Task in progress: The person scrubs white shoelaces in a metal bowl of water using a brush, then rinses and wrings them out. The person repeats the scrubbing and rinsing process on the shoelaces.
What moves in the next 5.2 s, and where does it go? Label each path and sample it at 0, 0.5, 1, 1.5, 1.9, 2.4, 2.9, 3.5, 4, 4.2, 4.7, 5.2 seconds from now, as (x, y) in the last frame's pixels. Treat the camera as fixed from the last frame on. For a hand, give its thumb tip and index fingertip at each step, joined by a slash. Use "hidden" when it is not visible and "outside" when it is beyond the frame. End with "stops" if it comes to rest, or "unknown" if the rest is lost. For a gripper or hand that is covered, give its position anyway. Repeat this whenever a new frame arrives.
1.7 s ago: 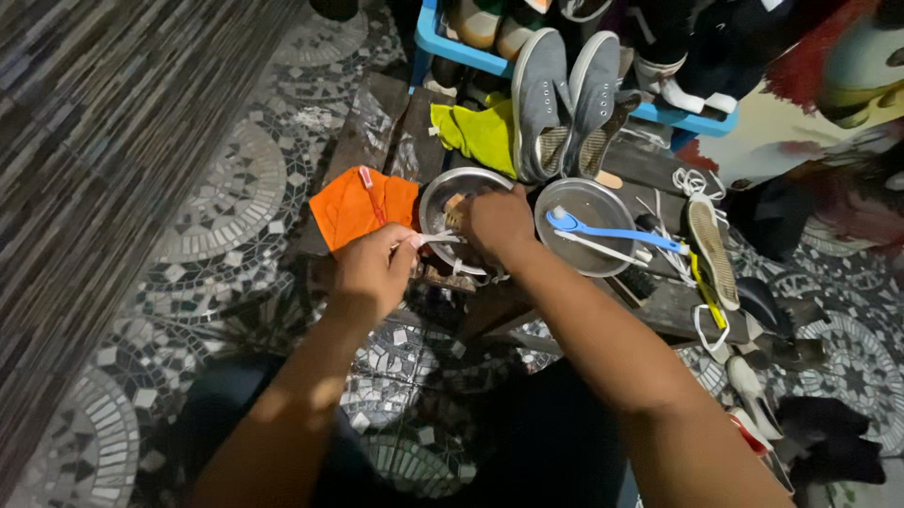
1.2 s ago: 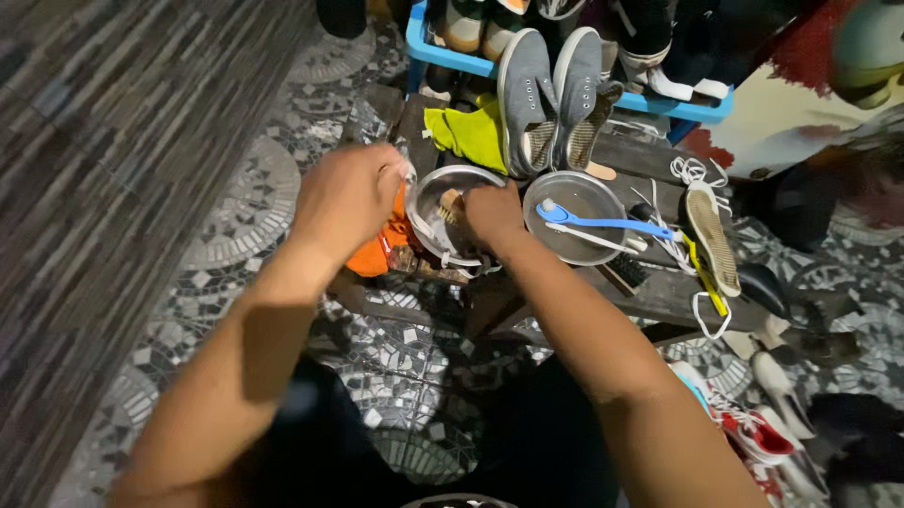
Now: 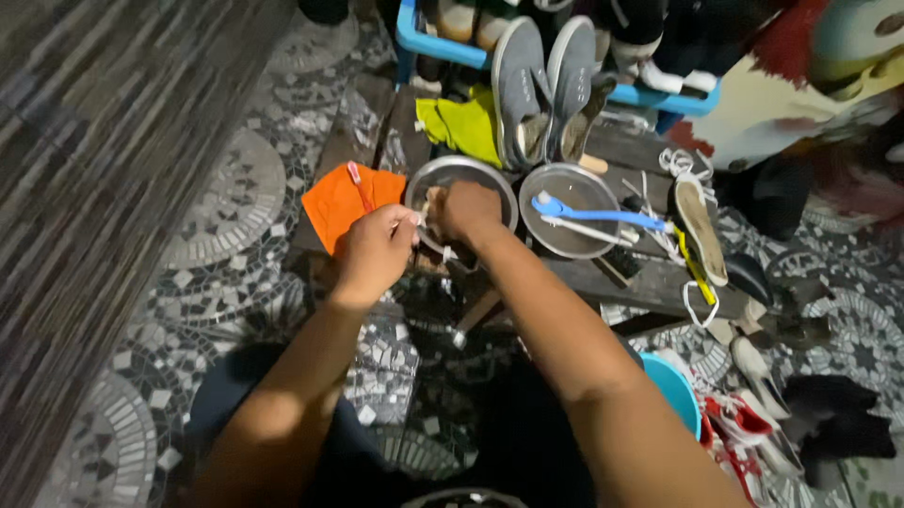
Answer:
wooden scrub brush: (435, 206) (446, 205) (443, 202) (447, 200) (490, 189) (485, 178) (429, 216) (436, 208) (438, 208) (438, 209) (436, 209) (494, 169)
wet white shoelace: (427, 230) (435, 213) (429, 232) (423, 257) (492, 207) (448, 219) (424, 230) (426, 224) (420, 231) (420, 239) (419, 242) (448, 227)
left hand: (410, 223)/(417, 223) (410, 212)/(418, 211) (394, 250)/(400, 255) (387, 283)/(391, 292) (465, 178)/(470, 192) (408, 219)/(414, 219) (413, 226)/(416, 228) (404, 223)/(413, 224) (392, 242)/(394, 257) (393, 257)/(395, 268) (394, 263)/(394, 275) (410, 201)/(398, 215)
right hand: (434, 201)/(453, 214) (449, 204)/(464, 204) (450, 206)/(456, 203) (452, 212)/(459, 209) (497, 177)/(504, 185) (488, 171)/(497, 174) (429, 220)/(450, 220) (442, 211)/(457, 207) (441, 216)/(457, 205) (440, 217)/(456, 206) (439, 220)/(454, 210) (495, 165)/(503, 161)

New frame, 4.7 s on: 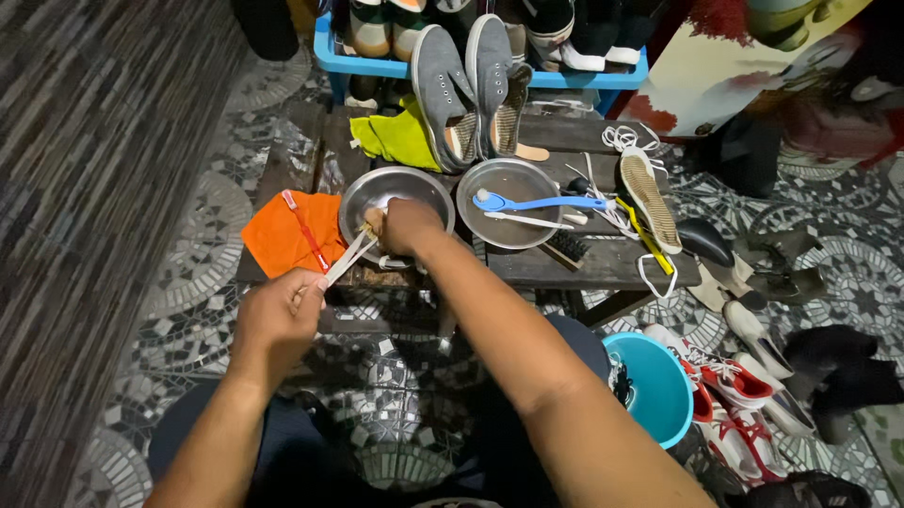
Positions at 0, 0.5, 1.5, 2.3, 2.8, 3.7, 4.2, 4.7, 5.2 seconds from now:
wooden scrub brush: (376, 222) (414, 175) (446, 179) (436, 185) (434, 192) (393, 223) (387, 216) (395, 209) (400, 189)
wet white shoelace: (347, 258) (356, 240) (376, 214) (368, 216) (398, 206) (373, 244) (355, 250) (359, 223) (379, 235)
left hand: (322, 282)/(326, 294) (310, 220)/(306, 236) (382, 166)/(370, 141) (338, 230)/(335, 223) (393, 172)/(377, 162) (366, 242)/(347, 250) (329, 264)/(328, 282) (356, 188)/(339, 198) (361, 229)/(348, 241)
right hand: (378, 232)/(396, 220) (411, 171)/(424, 165) (452, 170)/(454, 165) (442, 180)/(446, 174) (441, 184)/(447, 180) (406, 214)/(409, 216) (394, 219)/(407, 209) (401, 209)/(416, 204) (394, 188)/(408, 184)

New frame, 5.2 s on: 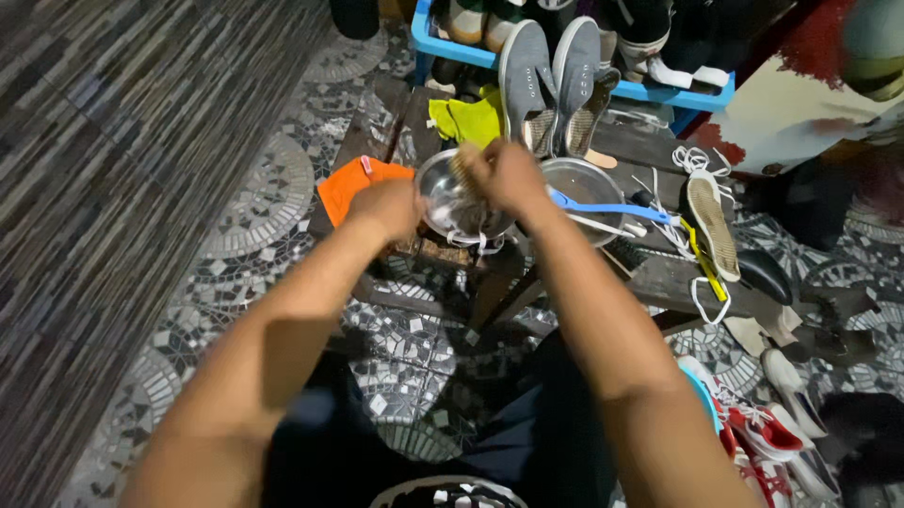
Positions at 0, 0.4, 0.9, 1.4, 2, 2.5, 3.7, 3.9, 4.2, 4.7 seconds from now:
wooden scrub brush: (469, 172) (440, 198) (437, 202) (501, 160) (438, 197) (446, 196) (440, 204) (442, 202) (484, 171) (442, 202)
wet white shoelace: (444, 212) (433, 226) (401, 183) (452, 201) (426, 216) (393, 169) (422, 216) (418, 186) (455, 178) (433, 224)
left hand: (428, 203)/(411, 213) (421, 212)/(414, 230) (406, 140)/(378, 161) (438, 159)/(416, 175) (415, 212)/(397, 237) (412, 103)/(373, 122) (406, 187)/(388, 210) (422, 126)/(404, 149) (446, 133)/(421, 149) (423, 231)/(410, 240)
right hand: (465, 170)/(477, 169) (444, 207)/(457, 200) (442, 207)/(455, 195) (492, 157)/(507, 162) (445, 200)/(458, 209) (454, 209)/(460, 191) (458, 192)/(458, 200) (449, 205)/(460, 196) (478, 160)/(494, 169) (452, 198)/(460, 204)

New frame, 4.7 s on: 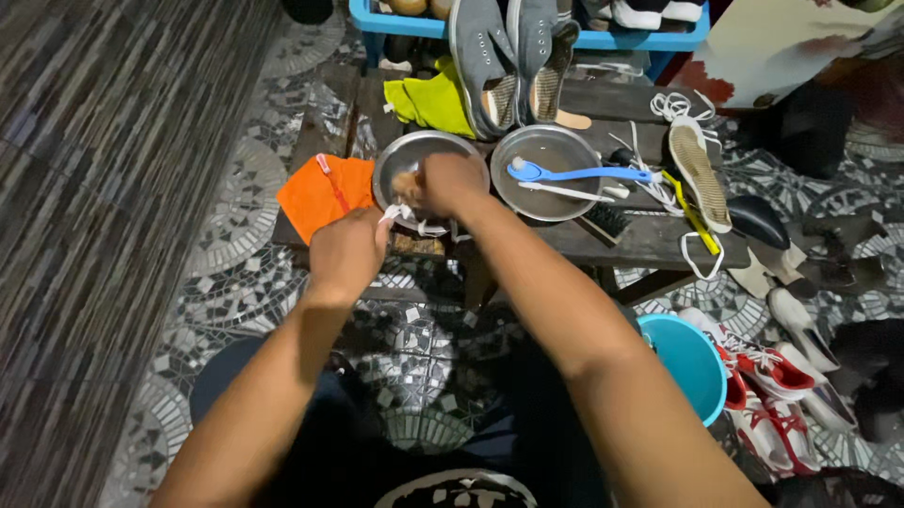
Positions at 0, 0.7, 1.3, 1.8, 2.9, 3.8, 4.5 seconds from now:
wooden scrub brush: (408, 186) (409, 180) (453, 148) (412, 174) (409, 187) (457, 151) (415, 202)
wet white shoelace: (397, 214) (379, 195) (411, 124) (387, 203) (379, 174) (414, 198) (391, 201)
left hand: (387, 222)/(376, 234) (336, 202)/(345, 209) (364, 119)/(353, 141) (373, 210)/(363, 231) (337, 138)/(341, 166) (381, 202)/(372, 216) (372, 193)/(373, 211)
right hand: (418, 181)/(428, 186) (426, 176)/(429, 183) (451, 148)/(467, 145) (427, 180)/(420, 169) (423, 184)/(410, 178) (455, 160)/(458, 140) (424, 205)/(414, 184)

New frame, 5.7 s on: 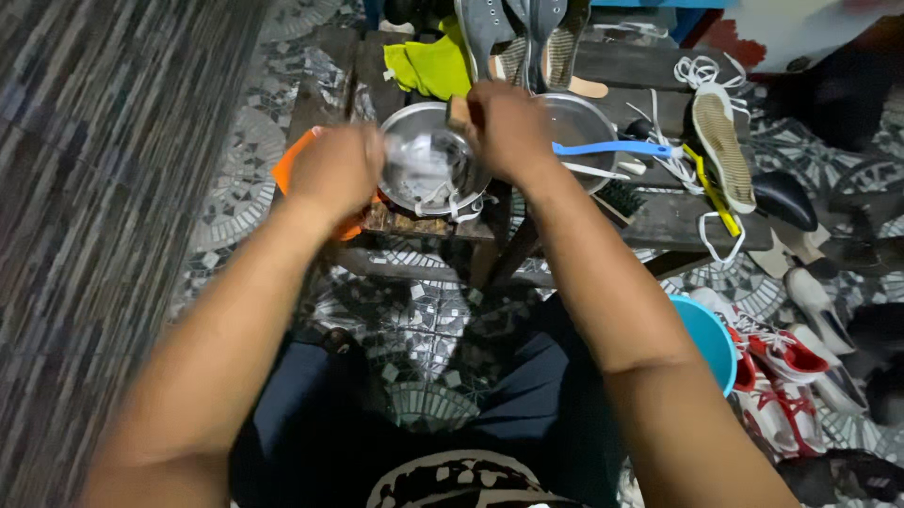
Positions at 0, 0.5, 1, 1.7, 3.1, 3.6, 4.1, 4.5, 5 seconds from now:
wooden scrub brush: (462, 119) (415, 177) (416, 169) (476, 117) (416, 166) (448, 133) (450, 138) (418, 168) (418, 160)
wet white shoelace: (414, 158) (404, 195) (372, 163) (412, 82) (383, 165) (396, 80) (412, 173) (398, 178) (383, 159)
left hand: (382, 137)/(376, 161) (382, 179)/(385, 186) (338, 156)/(351, 170) (375, 45)/(374, 84) (350, 125)/(365, 138) (365, 3)/(364, 48) (380, 158)/(376, 171) (380, 156)/(385, 175) (347, 148)/(357, 154)
right hand: (465, 121)/(469, 108) (420, 164)/(420, 163) (428, 170)/(422, 153) (468, 118)/(487, 110) (429, 164)/(432, 156) (448, 116)/(469, 122) (447, 127)/(474, 125) (417, 172)/(433, 165) (424, 164)/(432, 159)

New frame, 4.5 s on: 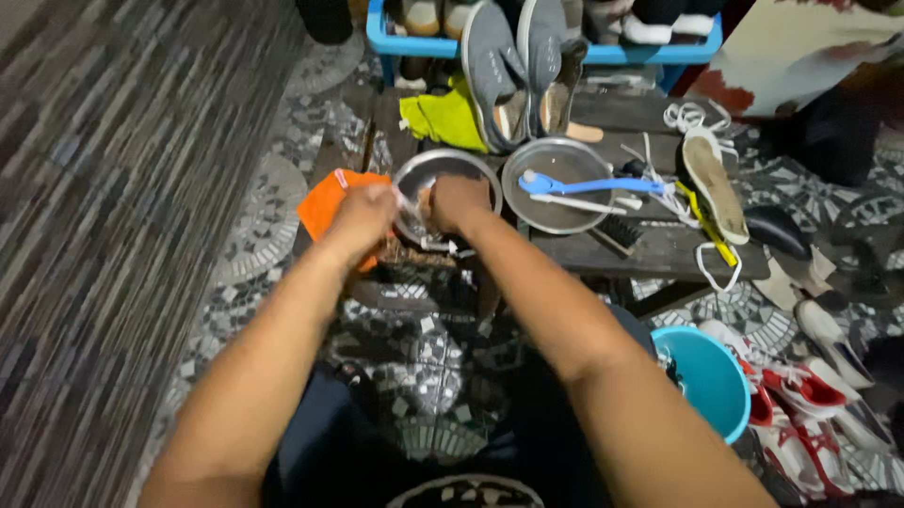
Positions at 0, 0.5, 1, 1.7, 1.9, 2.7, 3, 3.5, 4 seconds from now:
wet white shoelace: (408, 212) (395, 195) (278, 170) (432, 239) (431, 276) (436, 343) (442, 355) (449, 358) (436, 361)
left hand: (392, 192)/(397, 209) (364, 185)/(372, 191) (258, 130)/(235, 161) (403, 246)/(412, 253) (397, 326)/(414, 333) (433, 376)/(430, 390) (443, 370)/(442, 379) (446, 383)/(444, 396) (439, 373)/(432, 372)
right hand: (426, 207)/(441, 200) (433, 199)/(439, 195) (427, 194)/(442, 194) (402, 268)/(380, 246) (408, 316)/(380, 306) (415, 349)/(405, 359) (436, 352)/(435, 362) (457, 324)/(452, 334) (426, 344)/(425, 353)

